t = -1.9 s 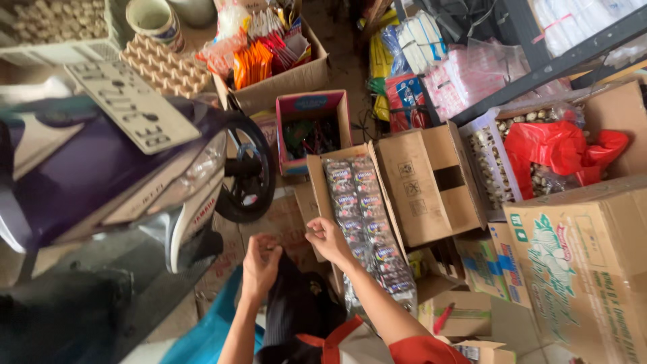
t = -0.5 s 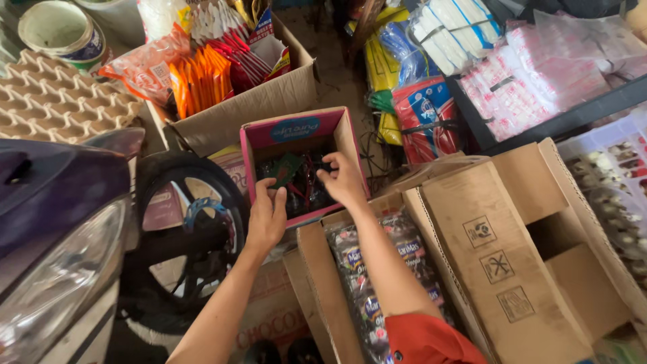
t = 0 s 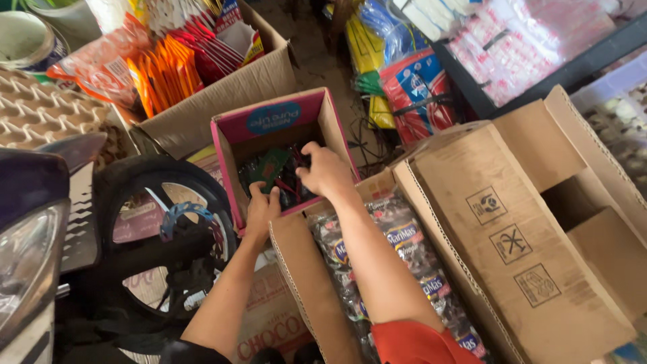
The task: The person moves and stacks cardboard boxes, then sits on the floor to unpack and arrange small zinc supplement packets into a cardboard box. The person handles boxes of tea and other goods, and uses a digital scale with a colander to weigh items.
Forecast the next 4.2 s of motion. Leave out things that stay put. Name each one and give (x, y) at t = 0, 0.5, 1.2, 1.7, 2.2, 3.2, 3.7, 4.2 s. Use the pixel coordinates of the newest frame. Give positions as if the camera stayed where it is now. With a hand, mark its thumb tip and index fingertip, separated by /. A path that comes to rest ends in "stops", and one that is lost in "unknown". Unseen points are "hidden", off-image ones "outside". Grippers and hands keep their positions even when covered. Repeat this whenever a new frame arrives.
left hand: (278, 180)/(262, 175) (326, 226)/(315, 213) (352, 260)/(328, 212) (383, 333)/(351, 252) outside/(394, 322) outside outside outside/(430, 358)
right hand: (299, 171)/(307, 151) (327, 187)/(327, 173) (348, 214)/(360, 196) (379, 270)/(402, 231) (399, 313)/(414, 275) outside outside outside

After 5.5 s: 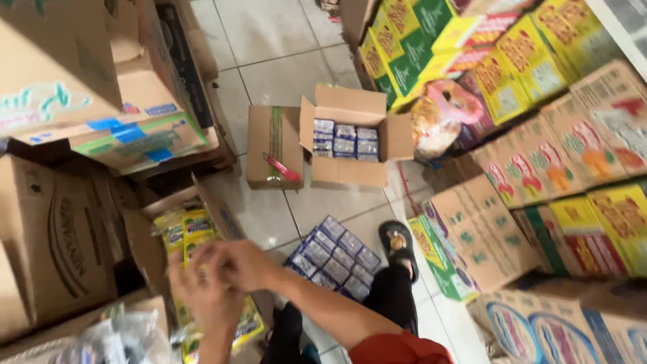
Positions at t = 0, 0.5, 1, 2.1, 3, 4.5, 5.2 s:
left hand: (228, 272)/(219, 252) (308, 205)/(296, 185) (385, 172)/(371, 155) (646, 136)/outside (607, 162)/(615, 154) outside (636, 29)/(635, 27)
right hand: (216, 273)/(203, 259) (308, 196)/(301, 178) (390, 164)/(387, 149) outside (628, 138)/outside outside outside

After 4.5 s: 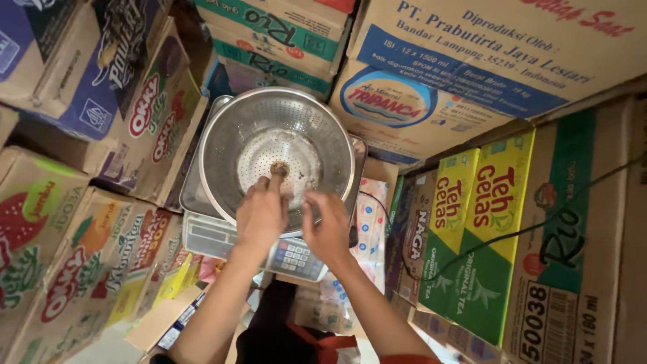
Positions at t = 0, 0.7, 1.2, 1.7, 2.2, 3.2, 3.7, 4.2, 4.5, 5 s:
brown and green Teh Rio carton: (622, 233) (622, 233) (622, 233) (622, 233) (622, 233) outside outside outside outside outside
small reddish shallot: hidden hidden (288, 192) hidden hidden (269, 197) stops
left hand: (284, 199)/(280, 175) (271, 190)/(269, 181) (291, 179)/(292, 181) (283, 182)/(281, 175) (319, 210)/(318, 200) outside/(578, 295) outside outside outside outside
right hand: (307, 205)/(308, 194) (287, 191)/(292, 170) (295, 190)/(295, 173) (312, 200)/(318, 185) (357, 213)/(361, 201) outside outside outside outside outside

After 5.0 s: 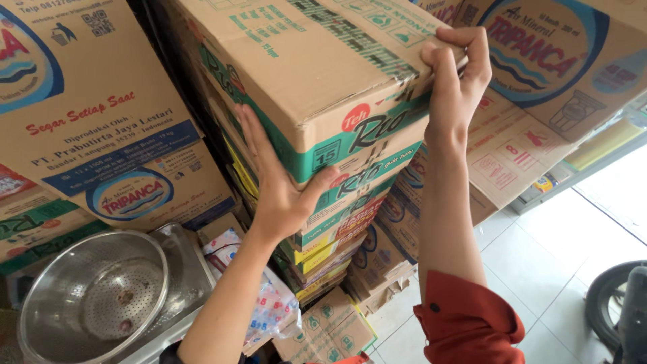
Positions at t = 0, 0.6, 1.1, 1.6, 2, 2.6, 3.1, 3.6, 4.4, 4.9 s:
brown and green Teh Rio carton: (318, 76) (323, 69) (340, 87) (357, 92) (349, 70) stops
left hand: (336, 173)/(244, 109) (338, 167)/(251, 103) (347, 164)/(260, 108) (329, 183)/(269, 156) (320, 216)/(276, 202) (305, 212)/(272, 195) (304, 209)/(271, 190) (307, 207)/(272, 190) (307, 239)/(296, 215) (141, 320)/(114, 284)
right hand: (435, 50)/(440, 43) (447, 47)/(447, 41) (466, 46)/(468, 29) (413, 135)/(445, 108) (384, 176)/(387, 162) (404, 157)/(380, 154) (404, 153)/(385, 148) (399, 155)/(396, 142) (330, 192)/(358, 173) (176, 262)/(216, 217)

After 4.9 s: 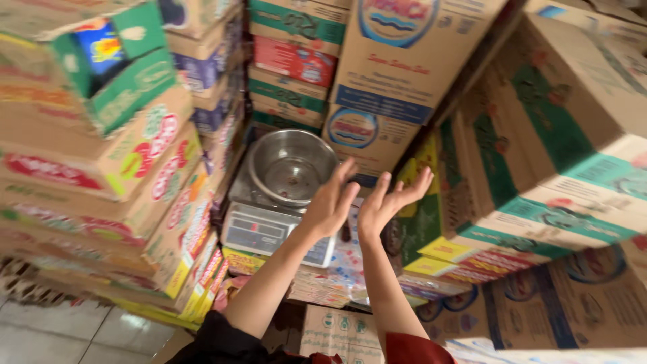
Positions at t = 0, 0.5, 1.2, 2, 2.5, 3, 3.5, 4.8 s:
Okky Jelly drink carton: (91, 147) (91, 147) (2, 140) (14, 144) (10, 148) (13, 151) outside outside
left hand: (355, 185)/(349, 158) (121, 162)/(64, 154) (143, 173)/(39, 156) outside outside (26, 134)/outside (150, 171)/(129, 153) (114, 185)/(109, 172)
right hand: (386, 174)/(428, 169) (193, 160)/(215, 121) (202, 85)/(209, 83) (202, 85)/(200, 87) (195, 89)/(206, 82) (187, 91)/(201, 83) (214, 87)/(213, 90) (178, 108)/(197, 97)

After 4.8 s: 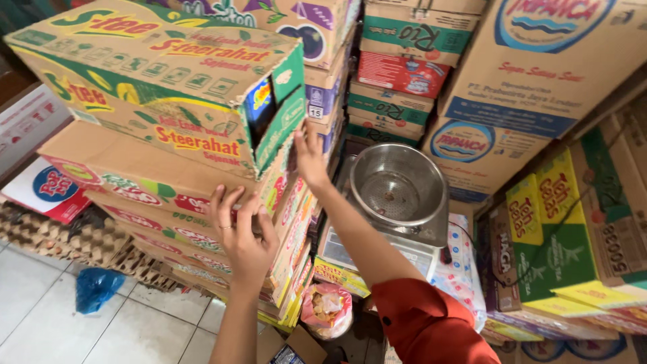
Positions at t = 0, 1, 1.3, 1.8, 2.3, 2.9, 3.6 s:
brown and green Teh Rio carton: (635, 177) (635, 177) (635, 177) (635, 177) (635, 177) outside outside
Okky Jelly drink carton: (162, 177) (292, 171) (292, 171) hidden hidden hidden hidden
left hand: (259, 209)/(257, 197) (428, 266)/(455, 233) (515, 280)/(548, 252) outside outside outside outside
right hand: (297, 129)/(308, 116) (428, 252)/(454, 206) (521, 261)/(548, 231) outside outside outside outside

